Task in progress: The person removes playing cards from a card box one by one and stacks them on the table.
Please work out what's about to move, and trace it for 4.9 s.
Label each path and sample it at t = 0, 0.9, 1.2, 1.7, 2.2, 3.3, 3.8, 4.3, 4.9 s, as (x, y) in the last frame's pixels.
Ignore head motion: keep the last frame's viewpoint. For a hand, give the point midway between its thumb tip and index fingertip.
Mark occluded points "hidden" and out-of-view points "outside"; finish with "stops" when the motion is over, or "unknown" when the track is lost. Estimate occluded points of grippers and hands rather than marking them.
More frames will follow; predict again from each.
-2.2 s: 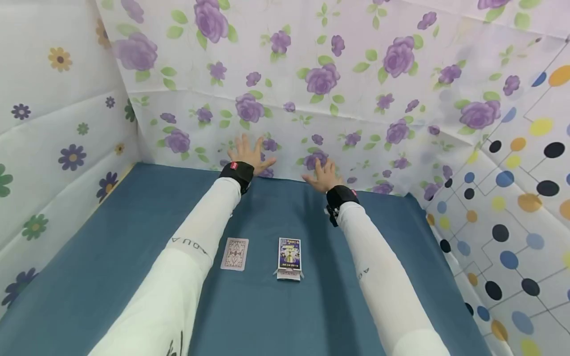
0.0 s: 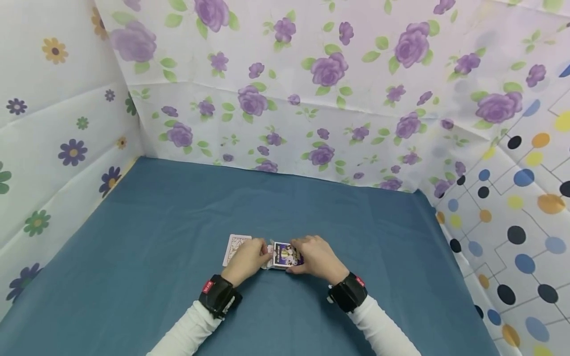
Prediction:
purple card box: (287, 255) (291, 251) (290, 250) (292, 250) (300, 244) (298, 250) (296, 250) (295, 249) (291, 247)
red-backed playing card: hidden hidden hidden (271, 247) (263, 237) (236, 250) stops
left hand: (267, 254) (270, 251) (270, 252) (271, 248) (248, 236) (233, 230) (231, 232) (251, 229) (271, 247)
right hand: (285, 255) (286, 252) (285, 250) (287, 249) (295, 245) (294, 249) (291, 250) (290, 248) (286, 247)

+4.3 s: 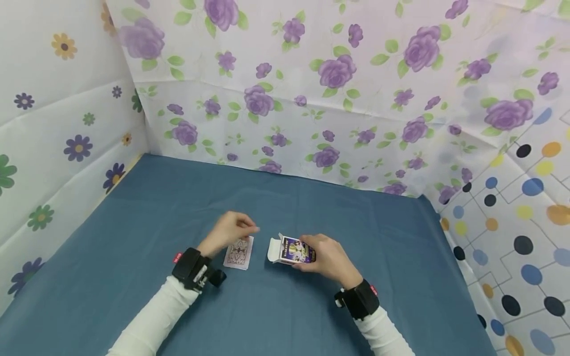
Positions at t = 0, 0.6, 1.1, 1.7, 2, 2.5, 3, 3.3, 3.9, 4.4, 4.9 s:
red-backed playing card: hidden hidden hidden (273, 243) (271, 240) (269, 240) (238, 246) (238, 253) stops
left hand: (254, 229) (274, 249) (275, 251) (267, 239) (252, 234) (251, 238) (231, 225) (233, 229) (233, 228) (275, 247) (270, 251)

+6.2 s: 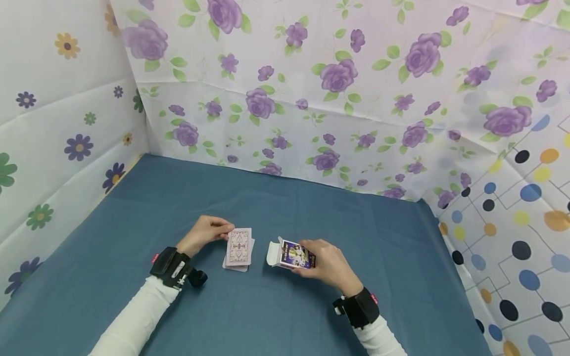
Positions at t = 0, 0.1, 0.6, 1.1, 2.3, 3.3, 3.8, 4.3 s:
red-backed playing card: hidden hidden hidden hidden (271, 253) (245, 247) (236, 251) (236, 252)
left hand: (232, 225) (232, 226) (233, 230) (233, 232) (269, 252) (238, 226) (234, 229) (232, 233)

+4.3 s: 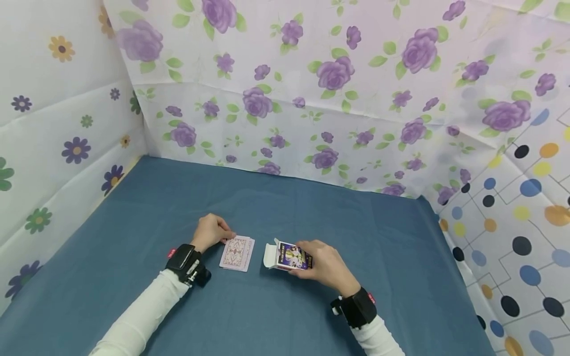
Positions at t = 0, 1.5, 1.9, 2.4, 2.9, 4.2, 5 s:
red-backed playing card: hidden (271, 252) (270, 250) (261, 243) (244, 236) (236, 249) (234, 255)
left hand: (231, 233) (267, 251) (267, 245) (248, 240) (231, 223) (231, 229) (268, 256)

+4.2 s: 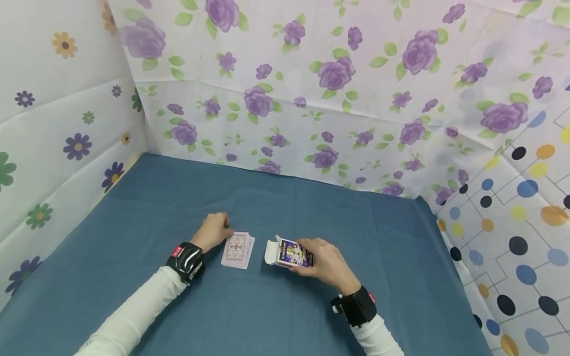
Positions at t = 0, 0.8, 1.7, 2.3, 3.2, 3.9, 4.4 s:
red-backed playing card: hidden hidden (261, 244) (257, 242) (235, 248) (235, 250) (234, 254)
left hand: (232, 227) (268, 254) (250, 243) (240, 230) (230, 229) (230, 231) (255, 233)

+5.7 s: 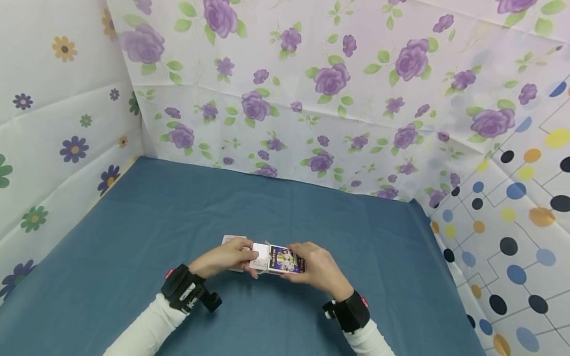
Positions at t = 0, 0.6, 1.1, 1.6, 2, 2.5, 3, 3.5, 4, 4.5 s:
red-backed playing card: (261, 256) (257, 250) (255, 247) (233, 248) (229, 248) (229, 249) (234, 252) stops
left hand: (254, 255) (245, 247) (238, 239) (230, 228) (225, 230) (225, 235) (228, 237) (242, 235) (265, 259) (262, 261)

